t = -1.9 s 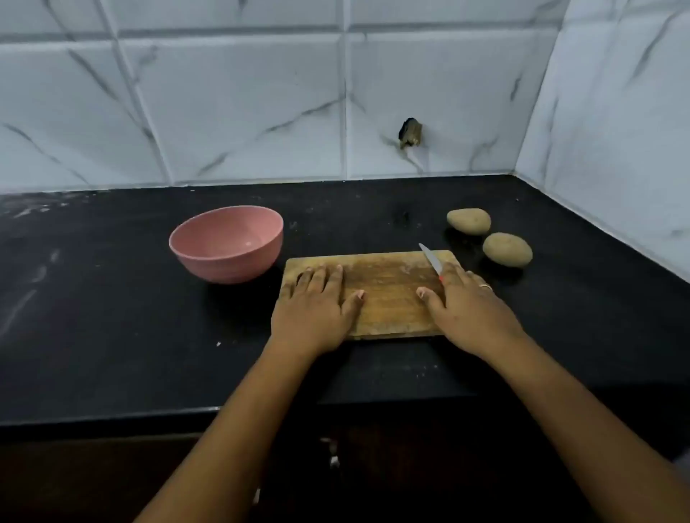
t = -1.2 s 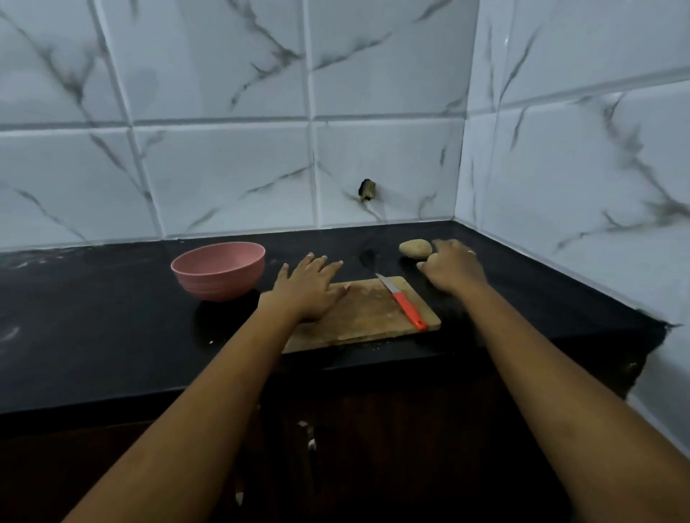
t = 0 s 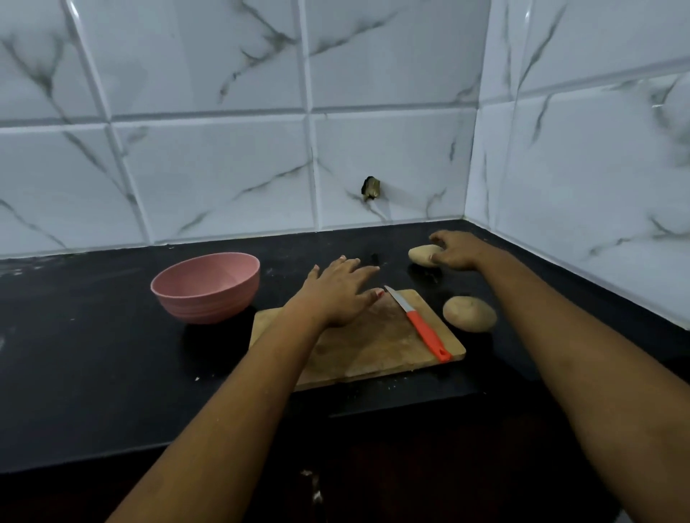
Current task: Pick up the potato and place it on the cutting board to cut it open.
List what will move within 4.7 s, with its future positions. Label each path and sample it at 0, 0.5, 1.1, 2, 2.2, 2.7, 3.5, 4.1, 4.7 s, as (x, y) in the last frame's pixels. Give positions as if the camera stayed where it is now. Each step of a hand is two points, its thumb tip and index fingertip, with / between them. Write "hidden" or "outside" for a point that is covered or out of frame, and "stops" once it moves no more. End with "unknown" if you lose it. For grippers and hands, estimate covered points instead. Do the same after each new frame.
brown potato with yellow flesh: (426, 256) (414, 255) (338, 320) (350, 323) (353, 324) (353, 324) (350, 322) (352, 321) (341, 324)
knife with red handle: (417, 321) (417, 321) (406, 319) (385, 315) (384, 316) (379, 318) hidden hidden hidden
left hand: (379, 288)/(377, 264) (354, 298)/(354, 275) (346, 345)/(335, 300) (355, 328)/(348, 305) (355, 329)/(347, 300) (352, 329)/(345, 298) (348, 329)/(342, 299) (349, 329)/(343, 300) (349, 327)/(332, 300)
right hand: (431, 258)/(431, 237) (410, 265)/(411, 245) (335, 307)/(343, 306) (372, 318)/(378, 324) (375, 324)/(376, 316) (379, 348)/(377, 338) (377, 366)/(373, 323) (379, 372)/(381, 341) (383, 385)/(384, 364)

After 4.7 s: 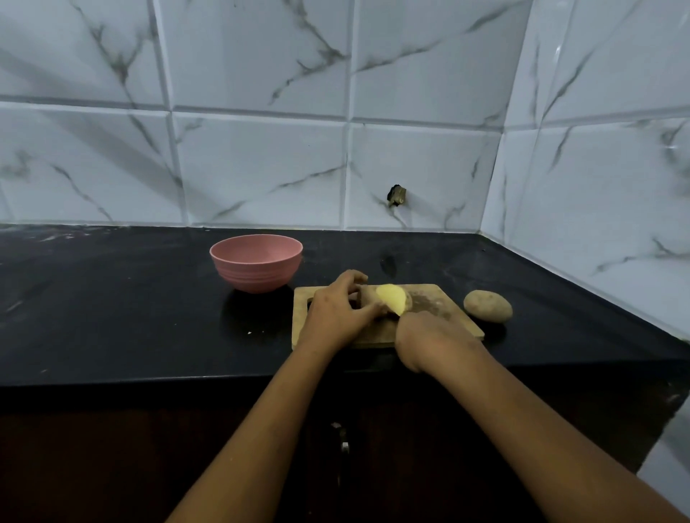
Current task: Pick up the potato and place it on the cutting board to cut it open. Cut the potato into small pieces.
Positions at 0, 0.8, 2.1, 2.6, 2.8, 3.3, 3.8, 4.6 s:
brown potato with yellow flesh: (377, 300) (367, 295) (383, 304) stops
knife with red handle: hidden (412, 273) (406, 267) (418, 274) (423, 306) (414, 315) (405, 324) (411, 306)
potato half: (395, 299) (392, 294) (405, 295) (416, 290) (424, 292) stops
left hand: (384, 303)/(370, 280) (373, 302)/(362, 274) (375, 313)/(392, 291) (385, 316)/(389, 291) (385, 311)/(387, 291) stops
right hand: (409, 357)/(409, 342) (389, 302)/(403, 289) (400, 310)/(387, 288) (414, 285)/(410, 285) (419, 306)/(419, 324) (416, 327)/(415, 344) (418, 357)/(416, 360) (412, 310)/(414, 329)

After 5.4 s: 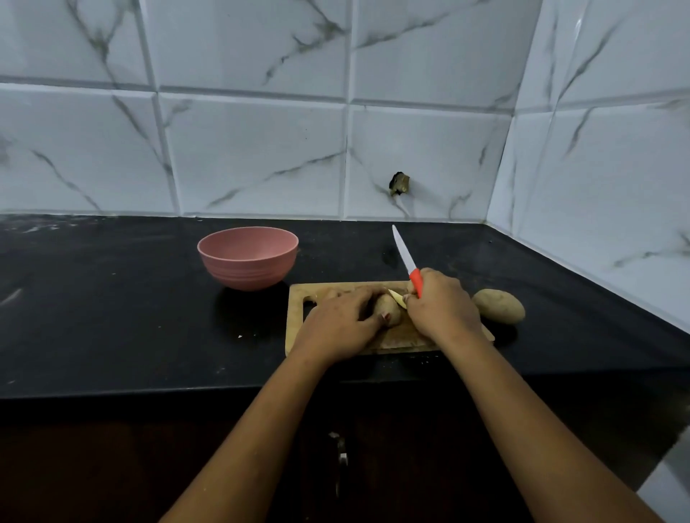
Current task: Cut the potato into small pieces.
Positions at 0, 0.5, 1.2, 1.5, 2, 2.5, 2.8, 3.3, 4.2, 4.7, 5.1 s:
knife with red handle: (414, 274) (410, 274) (420, 294) (412, 314) (392, 304) (413, 331) (431, 323) (422, 328) (410, 316) (408, 328) (406, 338)
right hand: (409, 288)/(414, 282) (407, 298)/(403, 298) (417, 288)/(412, 299) (410, 317)/(411, 334) (407, 333)/(405, 338) (419, 346)/(425, 362) (433, 329)/(431, 348) (419, 334)/(403, 308) (409, 321)/(408, 345) (404, 340)/(397, 328) (415, 364)/(417, 370)

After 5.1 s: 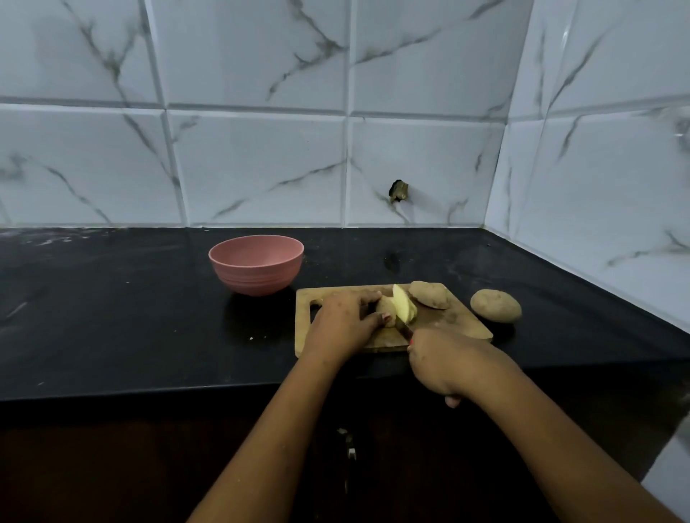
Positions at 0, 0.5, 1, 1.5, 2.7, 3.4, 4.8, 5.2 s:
brown potato with yellow flesh: (386, 311) (384, 311) (385, 310) (382, 307) (384, 311) (377, 314) (378, 309) (361, 307)
knife with red handle: (409, 336) (420, 306) (405, 314) (377, 297) (402, 318) (387, 317) (416, 322) (417, 329)
left hand: (386, 312)/(379, 286) (386, 312)/(379, 288) (385, 314)/(384, 298) (380, 313)/(379, 296) (383, 314)/(382, 299) (378, 315)/(376, 306) (372, 312)/(372, 299) (363, 299)/(352, 293)
right hand: (418, 361)/(420, 367) (420, 305)/(416, 326) (414, 329)/(411, 342) (403, 337)/(401, 322) (401, 322)/(401, 338) (393, 339)/(393, 327) (413, 330)/(415, 345) (410, 335)/(418, 350)

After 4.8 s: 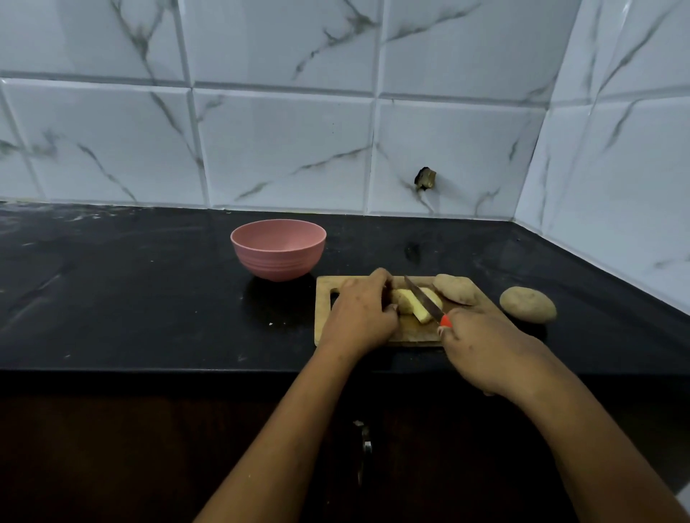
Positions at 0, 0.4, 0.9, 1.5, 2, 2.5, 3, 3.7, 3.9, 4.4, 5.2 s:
brown potato with yellow flesh: (401, 302) (384, 299) (391, 310) (397, 316) (392, 308) (394, 314) (389, 310) stops
knife with red handle: (442, 318) (443, 326) (430, 318) (418, 320) (422, 325) (426, 330) (445, 305) (439, 318) (424, 312) (409, 300) (413, 307)
left hand: (395, 304)/(396, 290) (386, 290)/(375, 283) (385, 289)/(385, 285) (390, 300)/(387, 286) (390, 301)/(385, 291) (392, 302)/(388, 290) (382, 304)/(383, 290) (400, 307)/(383, 285) (386, 306)/(381, 290) stops
right hand: (439, 326)/(440, 342) (436, 331)/(443, 347) (428, 325)/(433, 342) (413, 331)/(415, 339) (413, 356)/(410, 329) (429, 332)/(429, 350) (439, 301)/(444, 330) (438, 322)/(444, 336) (423, 316)/(424, 327) (413, 301)/(406, 309) (430, 306)/(429, 315)

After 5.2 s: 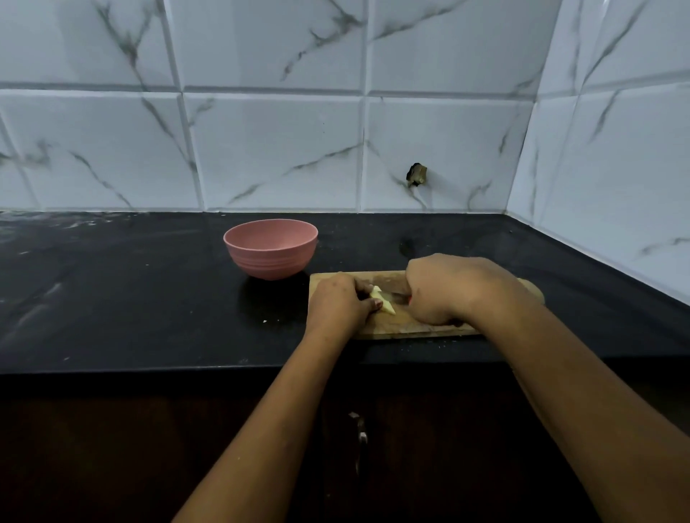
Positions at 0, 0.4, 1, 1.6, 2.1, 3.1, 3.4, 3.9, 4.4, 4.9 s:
brown potato with yellow flesh: (382, 300) (382, 301) (382, 302) (380, 299) (379, 295) (381, 296) (381, 296) (375, 296) (371, 296) (366, 296)
knife with red handle: (401, 299) (438, 326) (401, 297) (427, 327) (459, 309) (391, 298) (395, 296) (385, 296) (381, 301) (377, 310)
left hand: (378, 297)/(371, 283) (379, 298)/(371, 287) (374, 298)/(369, 290) (373, 294)/(365, 285) (405, 295)/(372, 282) (375, 293)/(374, 282) (375, 292)/(373, 281) (369, 296)/(370, 285) (361, 297)/(362, 287) (357, 297)/(352, 288)
right hand: (418, 297)/(417, 306) (448, 330)/(431, 332) (406, 297)/(402, 302) (432, 333)/(423, 329) (459, 306)/(439, 297) (404, 325)/(394, 293) (411, 316)/(397, 282) (401, 315)/(388, 292) (395, 312)/(382, 294) (389, 318)/(374, 299)

